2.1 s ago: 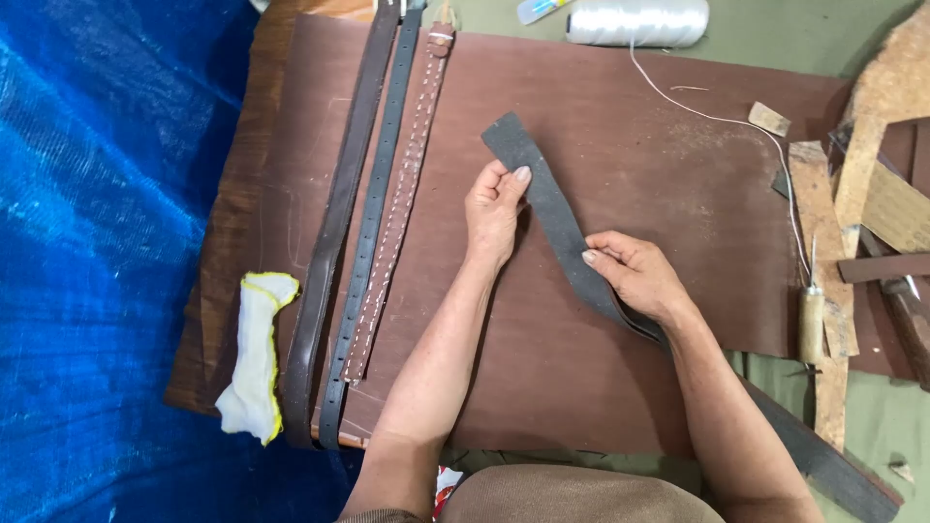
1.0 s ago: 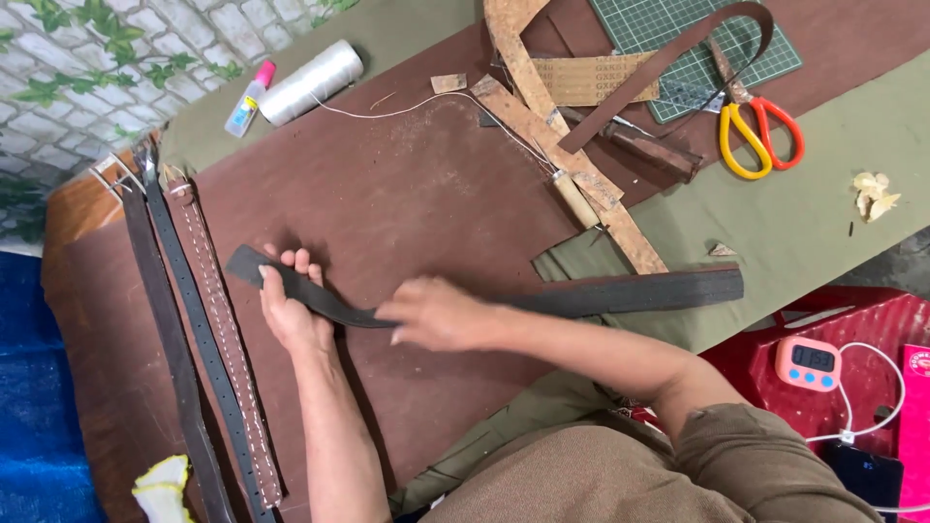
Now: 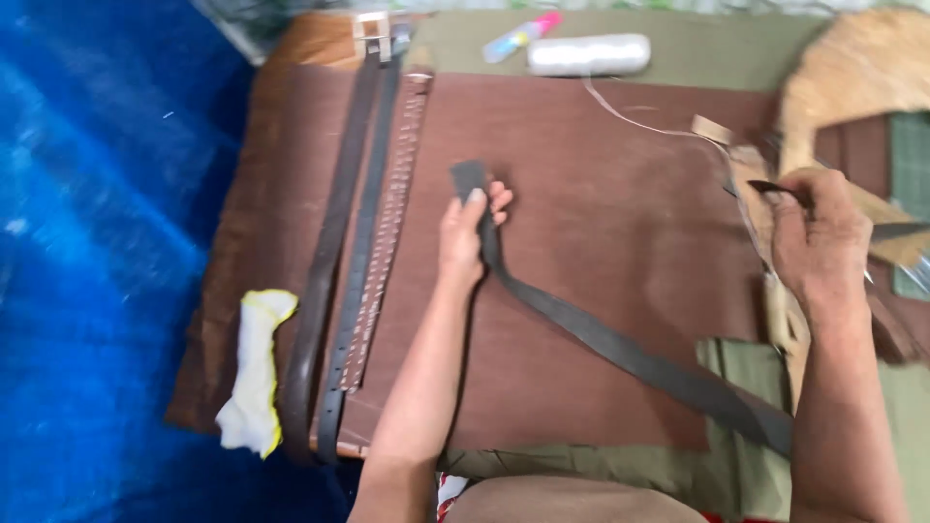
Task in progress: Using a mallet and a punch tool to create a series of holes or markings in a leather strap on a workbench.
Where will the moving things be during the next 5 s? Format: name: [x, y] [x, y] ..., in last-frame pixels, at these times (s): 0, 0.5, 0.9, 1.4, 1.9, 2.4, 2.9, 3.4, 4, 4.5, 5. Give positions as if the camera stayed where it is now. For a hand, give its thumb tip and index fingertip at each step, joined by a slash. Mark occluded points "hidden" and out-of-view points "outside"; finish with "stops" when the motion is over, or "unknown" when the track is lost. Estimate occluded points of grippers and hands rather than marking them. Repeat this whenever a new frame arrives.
wide leather strap, dark grey with brown reverse: [639, 363] [602, 344] [595, 335] stops
narrow brown leather strip with dark backing: [894, 230] [713, 213] [695, 221] [690, 222] [690, 221] [688, 225] [688, 226] [686, 226] [683, 223] [682, 221] [689, 225]
left hand: [481, 194]/[486, 184] [459, 190]/[478, 181] [454, 186]/[472, 170] [461, 186]/[471, 168] [460, 186]/[466, 166] [468, 187]/[464, 167] [458, 185]/[475, 170] [472, 188]/[475, 172] [459, 185]/[475, 174] [475, 188]/[478, 173] [473, 188]/[476, 174]
right hand: [783, 193]/[784, 188] [515, 144]/[501, 136] [512, 162]/[496, 159] [506, 165]/[489, 162] [509, 174]/[492, 173] [507, 170]/[494, 164] [498, 182]/[496, 176] [497, 184]/[495, 179] [495, 179]/[490, 178] [496, 184]/[490, 178] [514, 180]/[507, 156]

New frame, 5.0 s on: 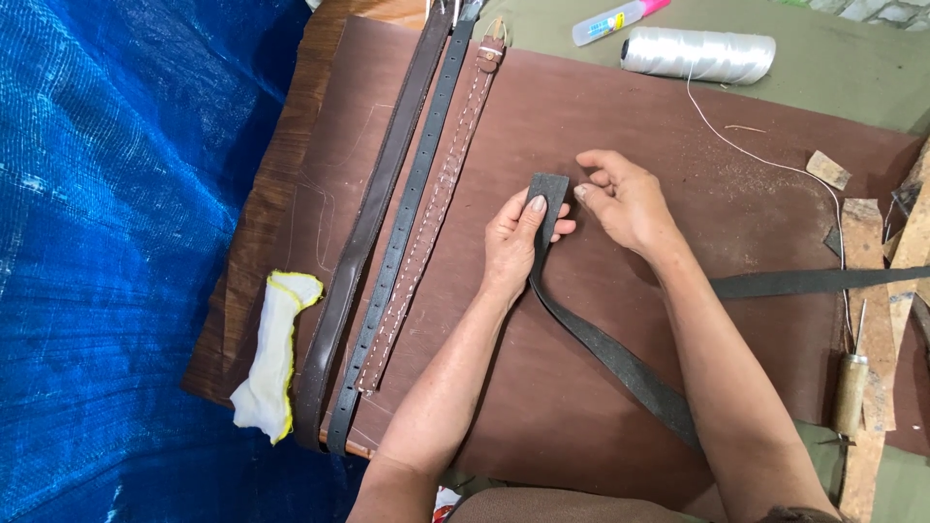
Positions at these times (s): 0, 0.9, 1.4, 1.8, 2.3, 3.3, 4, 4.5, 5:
wide leather strap, dark grey with brown reverse: [654, 394] [655, 393] [654, 394] [655, 392] [681, 419] [679, 413] [658, 410] [658, 426] [669, 399]
narrow brown leather strip with dark backing: [785, 282] [786, 280] [782, 281] [784, 280] [882, 288] outside stops
left hand: [540, 198]/[545, 181] [540, 196]/[546, 181] [539, 196]/[547, 182] [541, 196]/[547, 181] [540, 195]/[548, 179] [517, 194]/[523, 184] [487, 189]/[496, 185] [488, 187]/[494, 184] [523, 197]/[522, 186]
right hand: [585, 191]/[583, 162] [581, 190]/[579, 172] [581, 190]/[579, 172] [583, 189]/[579, 173] [741, 206]/[729, 185] [659, 351]/[664, 322] [535, 266]/[540, 236] [591, 353]/[589, 321] [668, 412]/[676, 375]

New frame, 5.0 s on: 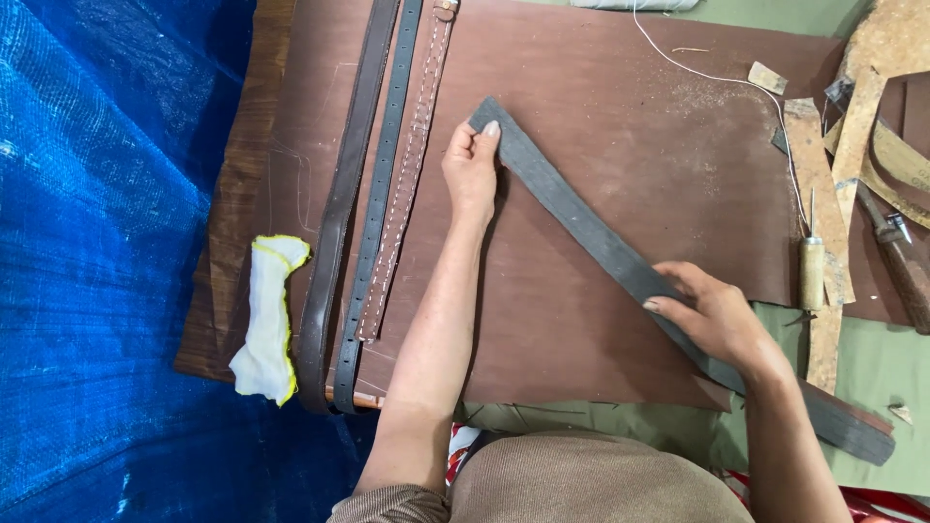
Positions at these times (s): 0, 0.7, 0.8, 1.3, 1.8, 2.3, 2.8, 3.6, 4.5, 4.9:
wide leather strap, dark grey with brown reverse: [651, 291] [659, 277] [663, 278] [698, 288] [680, 293] [711, 312] stops
short wooden slat: [817, 200] [817, 200] [817, 200] [817, 200] [817, 200] [817, 200] [817, 200] [773, 176] [802, 201] [798, 192]
long wooden slat: [841, 232] [841, 232] [841, 232] [841, 232] [841, 232] [841, 232] [841, 232] [841, 232] [841, 232] [824, 211]
left hand: [494, 127]/[492, 117] [501, 146]/[491, 114] [503, 146]/[491, 117] [509, 150]/[502, 123] [507, 151]/[499, 123] [499, 137]/[487, 120] [503, 136]/[494, 121] stops
right hand: [652, 303]/[655, 272] [743, 331]/[738, 306] [760, 335]/[756, 311] [831, 342]/[846, 314] [853, 324]/[884, 315] [725, 203]/[726, 197] [888, 251]/[920, 237] [758, 241]/[775, 213] outside [808, 250]/[850, 214]

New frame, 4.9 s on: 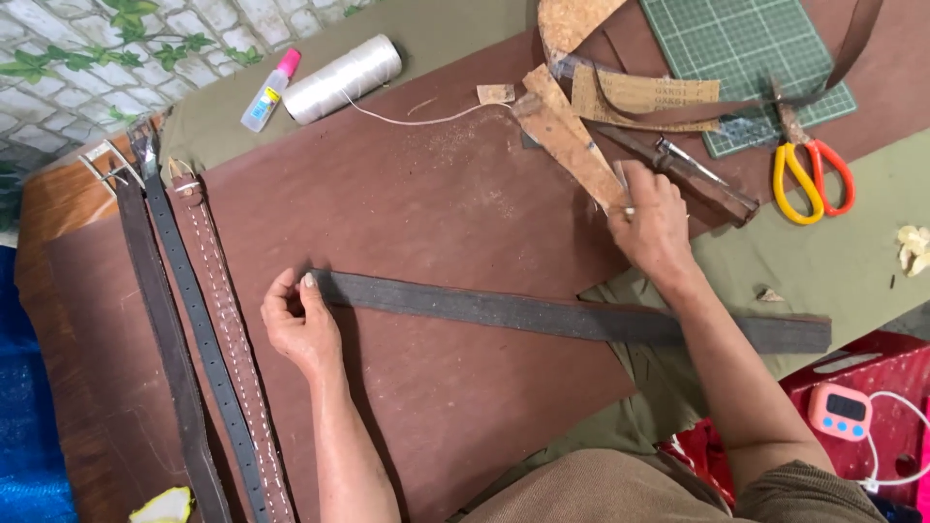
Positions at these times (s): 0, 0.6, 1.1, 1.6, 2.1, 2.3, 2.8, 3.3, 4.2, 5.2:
wide leather strap, dark grey with brown reverse: [570, 318] [571, 320] [580, 322] [562, 323] [561, 321] [574, 321] [584, 311] [564, 313] [543, 329] [561, 345]
wooden-handled awl tool: [629, 215] hidden hidden [446, 92] [468, 66] [496, 113] [569, 234] [646, 361] [642, 375] hidden
spool of white thread: [341, 78] [341, 78] [341, 78] [337, 82] [363, 57] [433, 63] [559, 126] stops
short wooden slat: [581, 163] [647, 132] stops
long wooden slat: [603, 174] [666, 171] [669, 163] stops
tan cardboard strip: [645, 99] [705, 82] [692, 85] stops
left hand: [306, 280]/[287, 275] [306, 278]/[288, 273] [305, 280]/[290, 275] [305, 279]/[293, 271] [306, 279]/[297, 270] [304, 284]/[302, 274] [310, 273]/[300, 272] [313, 272]/[301, 269] [317, 293]/[313, 282] [452, 358]/[459, 319]
right hand: [613, 212]/[621, 168] [692, 163]/[685, 144] [504, 125]/[500, 110] [386, 85]/[344, 63] [387, 80]/[395, 48] [457, 97]/[476, 56] [560, 256]/[567, 237] [539, 329]/[542, 302] [543, 341]/[544, 311] [556, 360]/[563, 334]

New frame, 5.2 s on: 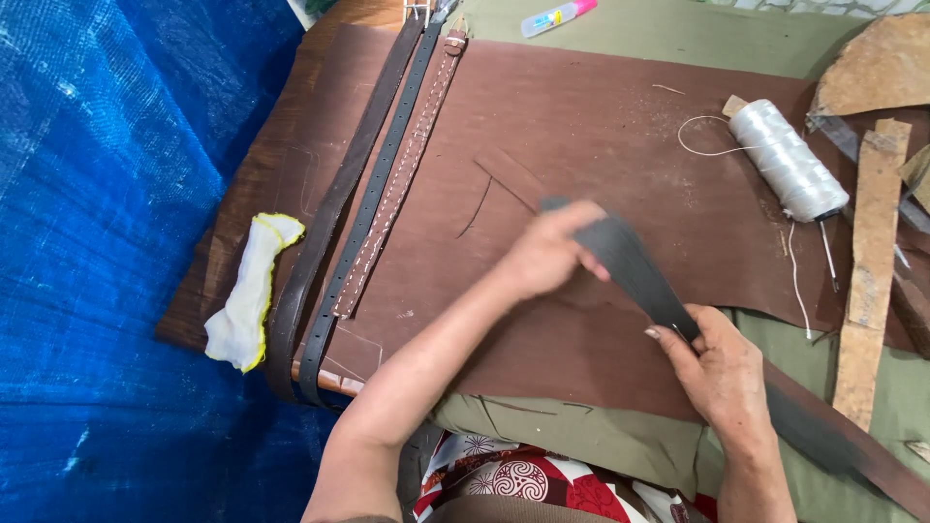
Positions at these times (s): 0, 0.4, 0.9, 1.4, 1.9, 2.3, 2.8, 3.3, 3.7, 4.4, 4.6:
wide leather strap, dark grey with brown reverse: [676, 320] [237, 157] [358, 213] [363, 270] stops
wide brown leather strap with scored edges: [697, 341] [726, 344] [715, 334] [693, 328] [655, 263] [617, 170] [574, 98] [576, 101] [579, 96] [588, 105] [589, 101]
wooden-handled awl tool: hidden hidden hidden hidden hidden [718, 304] [697, 265] [684, 270] [703, 261] hidden hidden
left hand: [575, 261]/[610, 227] [98, 128]/[118, 126] [393, 286]/[390, 215] [638, 308]/[635, 332] [608, 67]/[614, 70] [599, 184]/[593, 201] [629, 189]/[624, 205] [638, 200]/[634, 207] [630, 191]/[630, 200] [632, 189]/[637, 211] [634, 191]/[637, 211]
right hand: [657, 334]/[676, 321] [647, 344]/[653, 331] [673, 337]/[700, 299] [671, 326]/[683, 337] [682, 360]/[684, 361] [667, 233]/[668, 224] [683, 183]/[680, 180] [660, 202]/[658, 198] [677, 188]/[669, 190] [761, 173]/[766, 173] [762, 180]/[764, 176]

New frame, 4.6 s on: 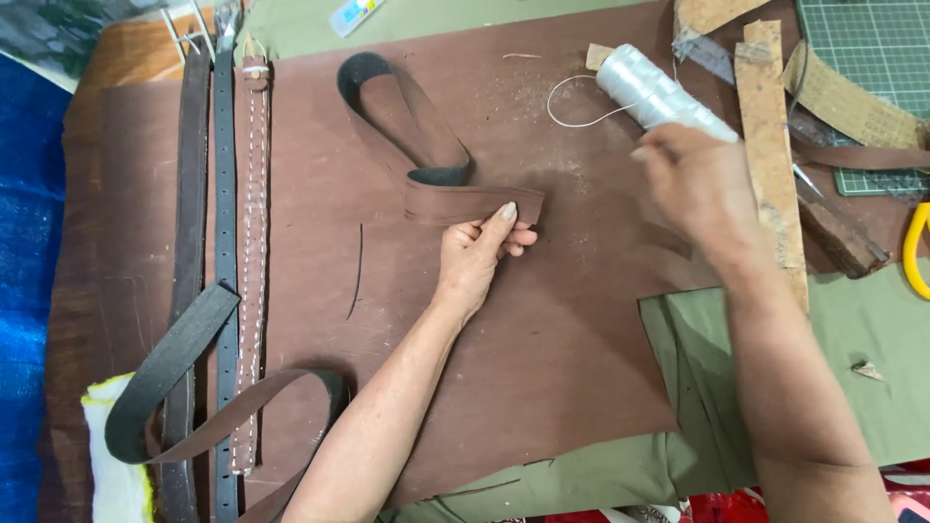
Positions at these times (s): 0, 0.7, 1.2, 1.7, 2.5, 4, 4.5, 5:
wide brown leather strap with scored edges: [424, 119] [417, 124] [413, 121] [414, 122] [415, 122] [625, 202] [648, 262] [652, 261]
wooden-handled awl tool: hidden [594, 246] [578, 240] [586, 283] [587, 285] hidden hidden hidden
left hand: [512, 208]/[525, 224] [498, 201]/[514, 211] [491, 199]/[506, 206] [492, 201]/[504, 204] [494, 197]/[502, 204] [318, 202]/[350, 176] [429, 311]/[421, 296] [401, 405]/[355, 354]
right hand: [641, 150]/[643, 142] [589, 177]/[570, 163] [547, 195]/[527, 200] [540, 215]/[517, 199] [535, 224]/[517, 203] unknown

